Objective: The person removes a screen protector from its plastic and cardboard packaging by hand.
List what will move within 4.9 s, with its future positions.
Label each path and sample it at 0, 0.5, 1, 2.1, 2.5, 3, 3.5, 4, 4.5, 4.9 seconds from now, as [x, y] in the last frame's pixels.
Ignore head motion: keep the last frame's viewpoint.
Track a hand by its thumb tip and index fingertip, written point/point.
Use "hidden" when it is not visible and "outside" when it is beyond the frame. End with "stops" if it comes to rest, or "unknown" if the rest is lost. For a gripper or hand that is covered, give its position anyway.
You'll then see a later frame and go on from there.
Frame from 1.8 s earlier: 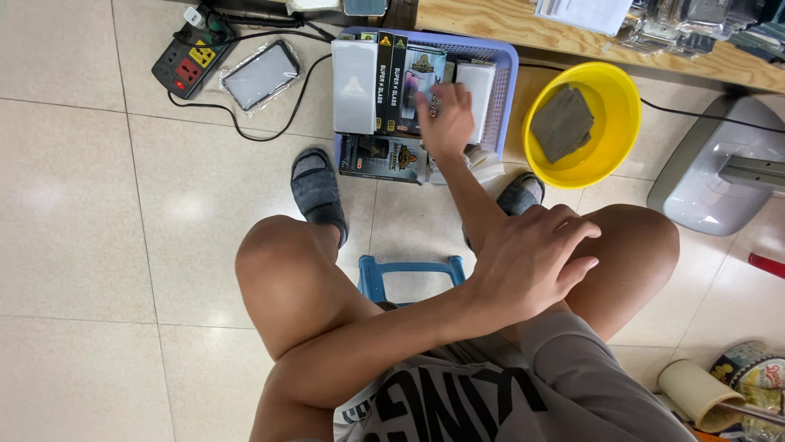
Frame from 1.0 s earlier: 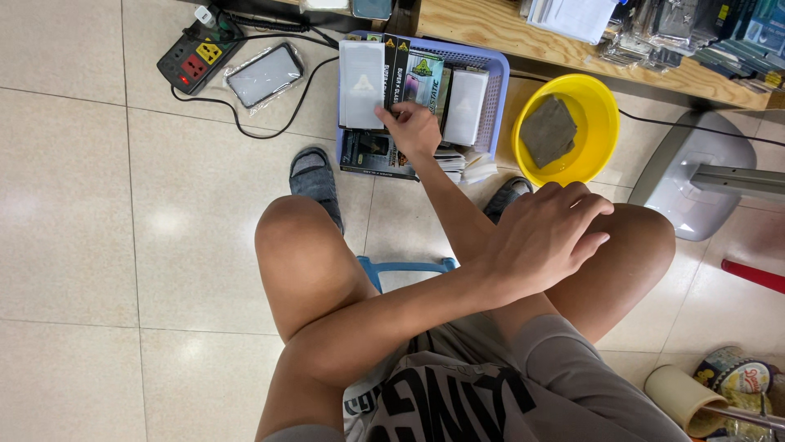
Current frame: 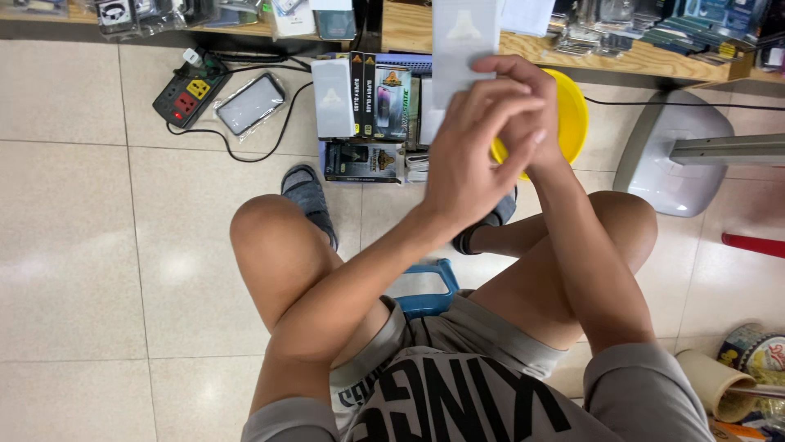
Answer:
white translucent sleeve: [465, 43] [491, 107] [499, 103] [506, 105] [552, 165] [541, 188] [410, 171] [361, 165] [433, 168] [433, 168]
black screen protector with gold logo: hidden hidden [481, 19] [457, 15] [534, 100] [534, 92] [567, 82] [552, 85] [549, 91] [532, 108]
left hand: [542, 130]/[534, 99] [473, 65]/[505, 70] [479, 69]/[505, 75] [463, 63]/[491, 71] [513, 135]/[517, 127] [504, 156]/[502, 151] [378, 156]/[389, 154] [374, 189]/[367, 158] [456, 127]/[465, 127] [509, 172]/[524, 139]
right hand: [491, 84]/[478, 69] [472, 179]/[476, 142] [471, 164]/[499, 123] [465, 203]/[467, 180] [574, 90]/[564, 114] [537, 93]/[506, 93] [601, 71]/[585, 62] [578, 70]/[573, 52] [567, 78]/[574, 68] [542, 98]/[550, 49]

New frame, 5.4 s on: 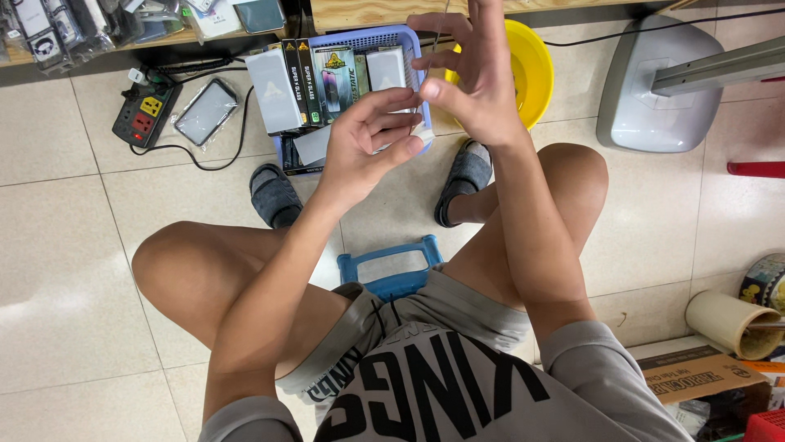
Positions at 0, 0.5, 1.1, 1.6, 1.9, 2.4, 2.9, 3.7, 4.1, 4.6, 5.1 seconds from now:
black screen protector with gold logo: [432, 59] [418, 77] [418, 79] [428, 83] [434, 84] [417, 113] [416, 135] [380, 109] [389, 113] [392, 115] [348, 91]
left hand: [420, 144]/[411, 96] [424, 155]/[409, 96] [422, 150]/[406, 98] [430, 158]/[417, 110] [427, 162]/[418, 105] [411, 132]/[433, 111] [440, 162]/[424, 106] [413, 143]/[377, 66] [421, 154]/[388, 75] [426, 143]/[388, 76] [377, 94]/[342, 50]
right hand: [423, 87]/outside [406, 104]/outside [401, 116]/outside [437, 54]/[450, 24] [451, 31]/[447, 21] [425, 28]/[427, 54] [396, 54]/[390, 79] [391, 147]/[379, 70] [389, 119]/[388, 93] [387, 92]/[392, 98] [375, 104]/[385, 98]

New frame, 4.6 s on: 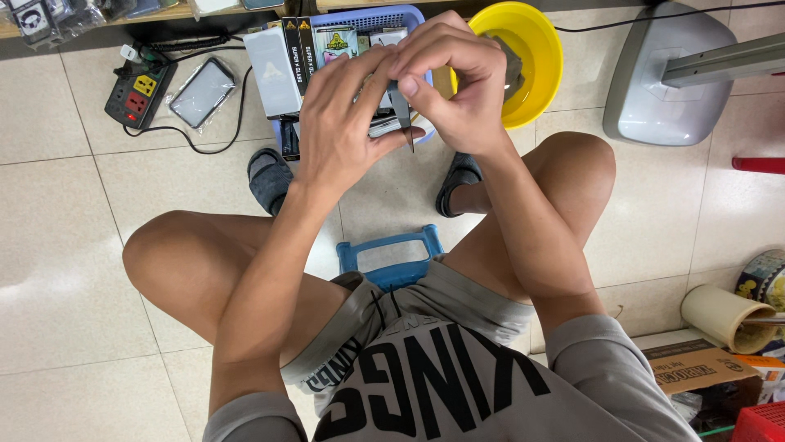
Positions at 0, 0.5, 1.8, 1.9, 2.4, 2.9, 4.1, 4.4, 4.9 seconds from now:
black screen protector with gold logo: [400, 101] [353, 73] [360, 76] [366, 76] [385, 90] [397, 79] [392, 84] [391, 87] [398, 99]
left hand: [434, 131]/[395, 59] [384, 78]/[348, 28] [346, 64]/[375, 49] [351, 66]/[381, 52] [371, 78]/[399, 66] [382, 107]/[396, 54] [404, 128]/[389, 53] [396, 130]/[389, 56] [386, 127]/[387, 59]
right hand: [396, 76]/[401, 83] [383, 88]/[393, 82] [356, 124]/[379, 45] [362, 109]/[384, 34] [386, 71]/[390, 4] [401, 75]/[405, 4] [406, 92]/[397, 56] [402, 89]/[402, 55] [405, 82]/[406, 56]

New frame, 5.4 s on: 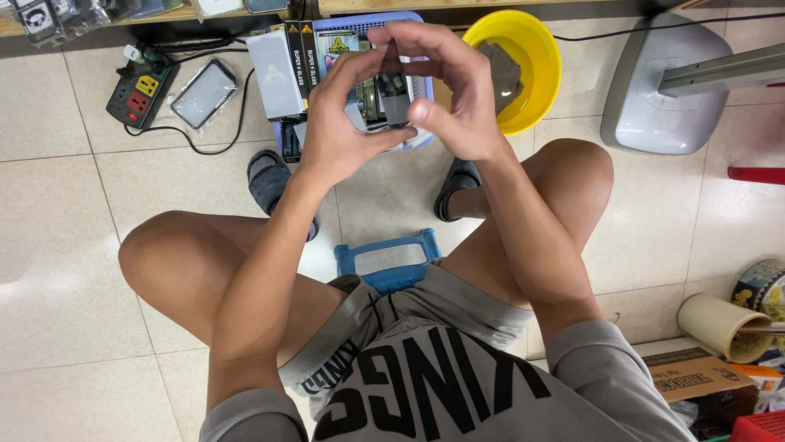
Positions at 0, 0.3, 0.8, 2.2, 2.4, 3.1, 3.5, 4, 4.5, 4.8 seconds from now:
black screen protector with gold logo: [392, 83] [405, 76] [447, 62] [440, 76] [439, 77] [436, 74] [432, 71] stops
left hand: [417, 127]/[388, 53] [429, 140]/[401, 56] [438, 144]/[412, 74] [444, 160]/[414, 96] [445, 161]/[415, 96] [440, 153]/[403, 88] [440, 155]/[398, 86] [439, 152]/[394, 85] [436, 152]/[390, 90] [436, 145]/[389, 87]
right hand: [412, 111]/[388, 31] [397, 109]/[402, 10] [504, 10]/outside [477, 12]/[431, 20] [474, 11]/[423, 34] [481, 10]/[428, 16] [475, 10]/[419, 11] [474, 12]/[411, 17] [473, 11]/[411, 18] [476, 10]/[415, 13]

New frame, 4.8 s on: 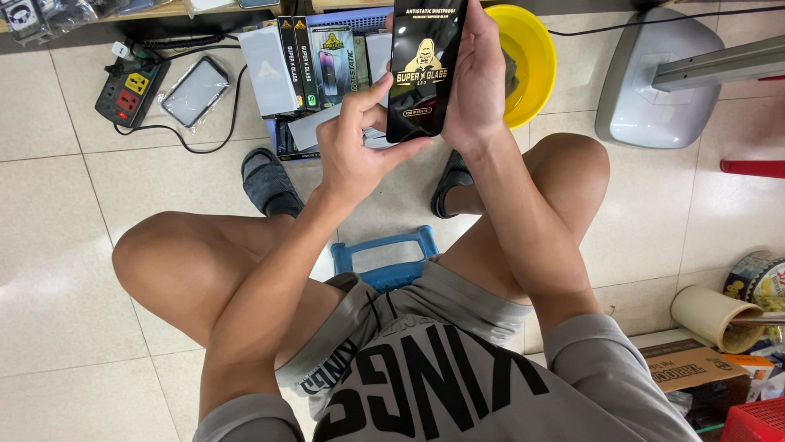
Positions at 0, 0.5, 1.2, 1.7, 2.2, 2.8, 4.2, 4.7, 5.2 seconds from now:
white translucent sleeve: [308, 128] [308, 128] [308, 128] [308, 128] [308, 128] [308, 128] [337, 127] [364, 100] [415, 108]
black screen protector with gold logo: [423, 64] [423, 61] [423, 58] [425, 56] [423, 55] [421, 55] [441, 66] [463, 56] [465, 52]
left hand: [430, 141]/[382, 82] [429, 136]/[382, 79] [430, 136]/[382, 60] [433, 139]/[388, 55] [431, 136]/[390, 54] [429, 136]/[390, 52] [327, 158]/[338, 126] [353, 105]/[350, 99] [414, 83]/[413, 59]
right hand: [470, 3]/[408, 6] [474, 5]/[409, 2] [475, 4]/outside [465, 7]/[397, 0] [463, 12]/[408, 11] [458, 22]/outside [478, 16]/[454, 15] [466, 32]/[465, 6] [500, 1]/outside

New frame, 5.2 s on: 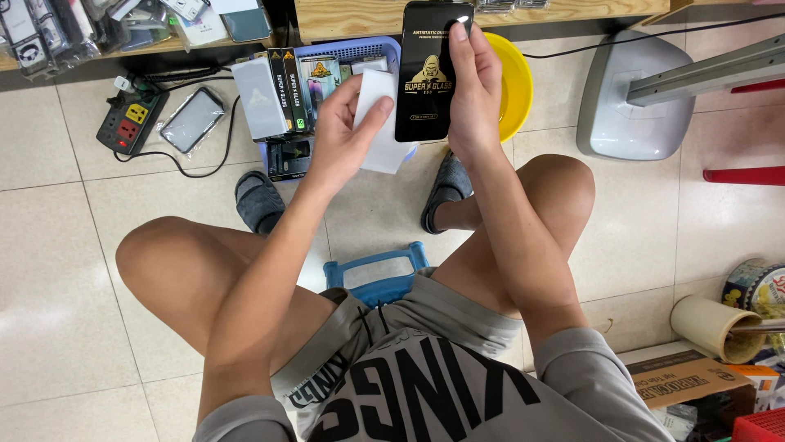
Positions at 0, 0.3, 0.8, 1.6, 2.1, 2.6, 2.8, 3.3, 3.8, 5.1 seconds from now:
white translucent sleeve: [381, 122] [387, 122] [394, 127] [395, 142] [395, 143] [395, 143] [392, 139] [385, 150] [387, 158] [331, 100]
black screen protector with gold logo: [432, 74] [459, 55] [448, 51] [409, 75] [404, 88] [405, 91] [400, 87] [392, 80] [393, 86] [331, 100]
left hand: [388, 103]/[388, 82] [391, 105]/[383, 125] [399, 118]/[379, 141] [401, 116]/[398, 136] [404, 118]/[391, 139] [400, 116]/[383, 142] [394, 112]/[392, 131] [382, 113]/[398, 109] [386, 119]/[406, 112] [306, 57]/[321, 55]
right hand: [457, 28]/[434, 19] [495, 7]/[488, 14] [468, 12]/[468, 22] [429, 33]/[432, 6] [394, 60]/[414, 30] [433, 31]/[402, 38] [453, 25]/[400, 28] [437, 35]/[411, 24] [414, 61]/[407, 21] [352, 123]/[361, 93]

